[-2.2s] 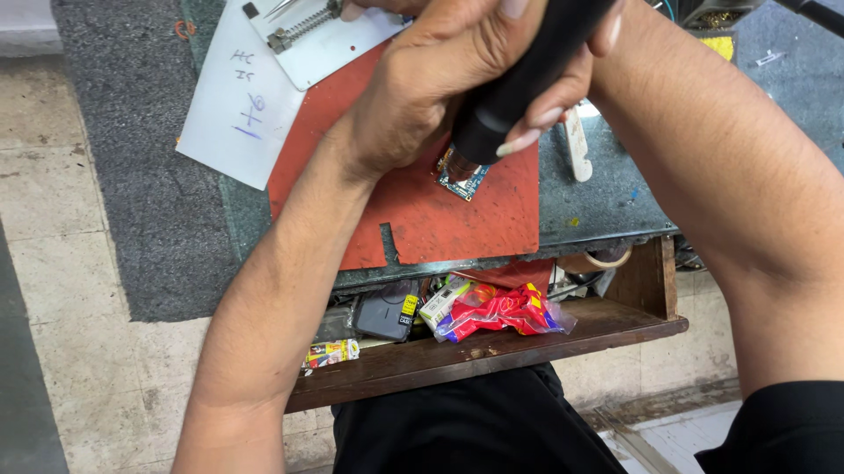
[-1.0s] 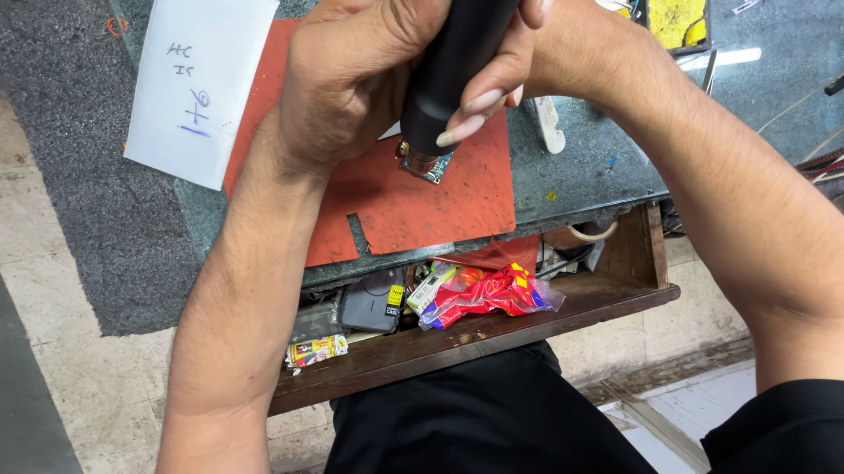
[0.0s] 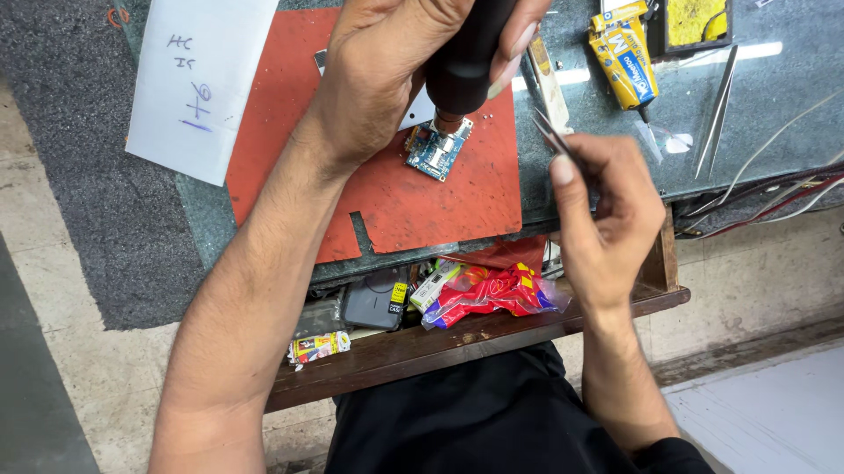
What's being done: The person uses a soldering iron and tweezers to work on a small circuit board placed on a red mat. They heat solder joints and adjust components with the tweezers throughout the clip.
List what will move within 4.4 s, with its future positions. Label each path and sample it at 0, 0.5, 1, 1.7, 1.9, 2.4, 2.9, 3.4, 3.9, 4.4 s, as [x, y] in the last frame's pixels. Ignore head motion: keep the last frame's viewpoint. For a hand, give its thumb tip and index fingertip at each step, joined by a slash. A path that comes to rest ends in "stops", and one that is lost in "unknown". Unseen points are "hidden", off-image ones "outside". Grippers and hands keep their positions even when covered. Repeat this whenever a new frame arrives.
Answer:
black hot air soldering gun: [464, 59] [478, 62] [478, 63] [479, 64] [478, 63] [477, 63] [479, 63] [479, 63] [481, 63] [486, 64]
steel tweezers: [564, 151] [536, 170] [518, 167] stops
left hand: outside/[500, 49] outside/[498, 65] outside/[501, 68] outside/[500, 69] outside/[503, 68] outside/[499, 71] outside/[501, 76] outside/[501, 76] outside/[504, 75] outside/[510, 73]
right hand: [563, 159]/[563, 148] [530, 179]/[538, 154] [509, 171]/[521, 162] [505, 167]/[516, 161] stops

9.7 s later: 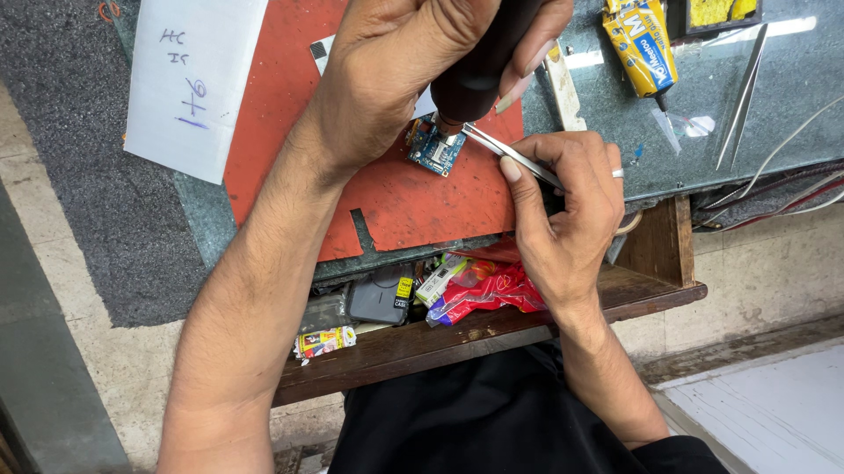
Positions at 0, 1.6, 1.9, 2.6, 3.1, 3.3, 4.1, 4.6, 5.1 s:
black hot air soldering gun: [476, 65] [475, 64] [475, 64] [474, 64] [476, 64] [476, 64] [469, 64] [451, 62] [419, 48]
steel tweezers: [518, 157] [517, 156] [517, 156] [517, 156] [517, 156] [517, 156] [517, 157] [552, 151] [580, 143]
left hand: outside/[512, 62] outside/[497, 77] outside/[509, 67] outside/[511, 63] outside/[513, 60] outside/[514, 61] outside/[513, 57] outside/[499, 42] unknown
right hand: [507, 159]/[520, 157] [508, 157]/[520, 156] [508, 157]/[521, 156] [509, 157]/[521, 156] [508, 157]/[521, 161] [508, 156]/[522, 155] [511, 160]/[524, 160] [551, 160]/[560, 160] [583, 166]/[596, 153]

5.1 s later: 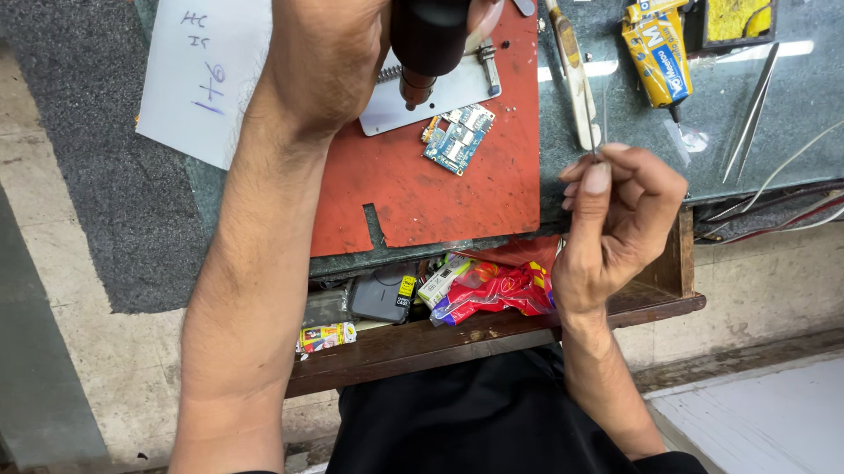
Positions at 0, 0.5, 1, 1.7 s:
black hot air soldering gun: [450, 44] [424, 35] [428, 42] [425, 48]
steel tweezers: [596, 147] [602, 195] [592, 189] [559, 201]
right hand: [598, 170]/[612, 158] [576, 181]/[596, 151] [607, 213]/[591, 166] [548, 196]/[546, 174]

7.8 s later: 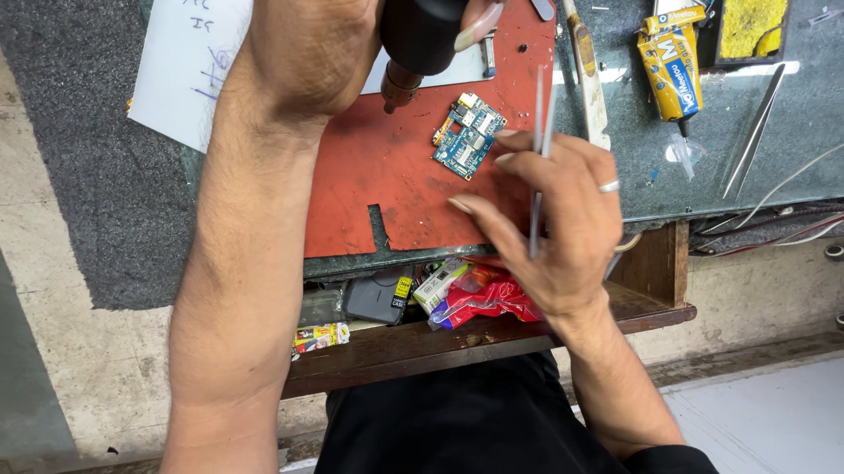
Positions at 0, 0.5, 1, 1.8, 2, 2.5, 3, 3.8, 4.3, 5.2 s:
black hot air soldering gun: hidden hidden hidden [534, 69] [532, 70] [535, 61] [536, 59] [534, 61] [531, 57] [520, 54]
small blue circuit board: [468, 136] [496, 128] [474, 153] stops
steel tweezers: [539, 161] [545, 207] [612, 188] [588, 210] [594, 216] [591, 213] [584, 214] [584, 212] [591, 215] [558, 217]
right hand: [465, 197]/[511, 163] [512, 154]/[534, 153] [586, 172]/[592, 137] [556, 195]/[578, 188] [556, 199]/[574, 195] [560, 205]/[568, 191] [546, 196]/[566, 188] [544, 193]/[560, 187] [547, 195]/[560, 191] [504, 189]/[521, 182]

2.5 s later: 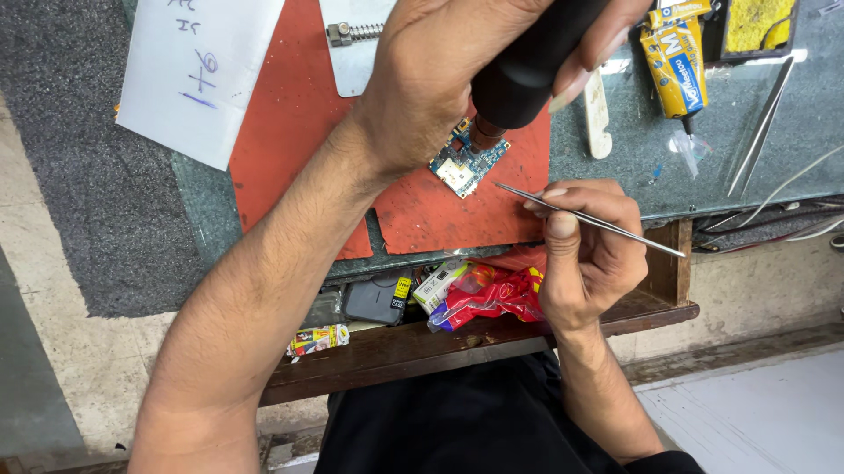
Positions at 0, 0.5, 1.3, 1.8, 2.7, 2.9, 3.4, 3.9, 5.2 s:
black hot air soldering gun: [525, 68] [525, 67] [524, 69] [521, 65] [509, 59] stops
steel tweezers: [589, 220] [582, 220] [582, 219] [589, 222] [554, 227] [548, 206] [536, 205] [538, 199] [533, 196]
left hand: outside/[586, 46] outside/[580, 45] outside/[570, 52] [547, 15]/[573, 31] outside/[549, 32] outside/[563, 24] [556, 19]/[583, 22] outside/[559, 35] outside/[541, 41]
right hand: [557, 212]/[565, 196] [542, 202]/[563, 193] [540, 199]/[556, 192] [543, 201]/[556, 197] [498, 197]/[515, 190] [505, 186]/[520, 175] [495, 185]/[509, 174] [498, 181]/[511, 168] [500, 180]/[509, 171]

